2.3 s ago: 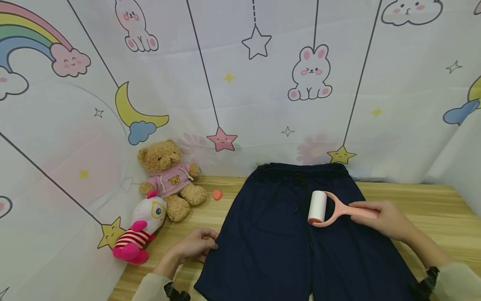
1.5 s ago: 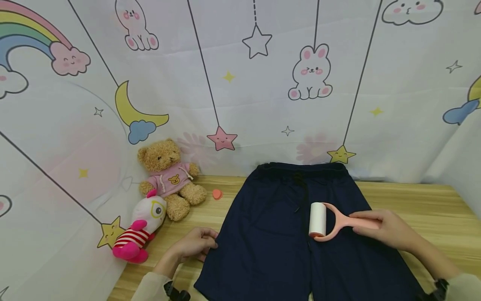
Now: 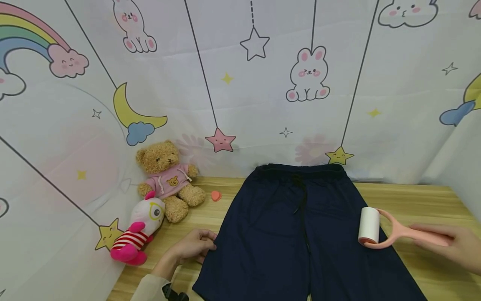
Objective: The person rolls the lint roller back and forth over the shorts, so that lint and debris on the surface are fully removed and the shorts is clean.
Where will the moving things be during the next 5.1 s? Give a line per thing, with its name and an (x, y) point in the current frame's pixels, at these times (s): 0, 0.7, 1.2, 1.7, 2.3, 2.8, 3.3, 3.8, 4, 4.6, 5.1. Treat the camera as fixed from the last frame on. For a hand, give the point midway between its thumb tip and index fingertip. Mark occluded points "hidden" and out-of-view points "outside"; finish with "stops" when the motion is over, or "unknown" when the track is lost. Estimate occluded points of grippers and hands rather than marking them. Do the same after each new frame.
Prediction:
pink lint roller: (398, 231) (421, 237) (421, 238) (396, 230) (372, 223) (351, 219) (340, 216) (341, 216) (346, 217) (353, 245) (351, 255)
right hand: (404, 230) (384, 229) (383, 230) unknown

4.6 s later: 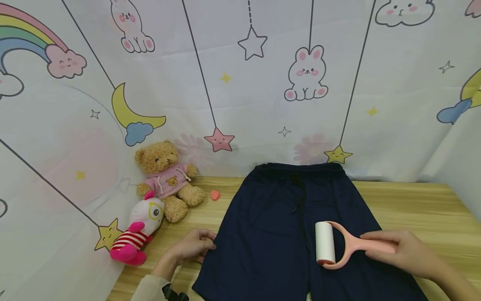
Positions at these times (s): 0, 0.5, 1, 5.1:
pink lint roller: (352, 243) (350, 253) (353, 254) (390, 249)
right hand: (358, 242) (356, 251) (359, 252) (394, 247)

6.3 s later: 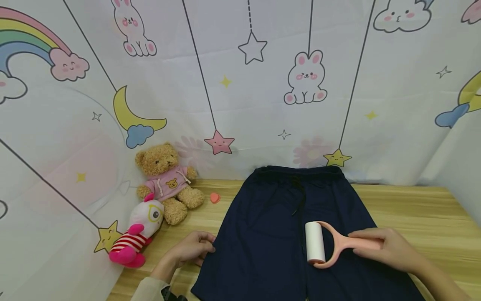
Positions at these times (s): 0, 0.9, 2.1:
pink lint roller: (340, 242) (341, 241) (393, 194)
right hand: (346, 240) (347, 239) (392, 202)

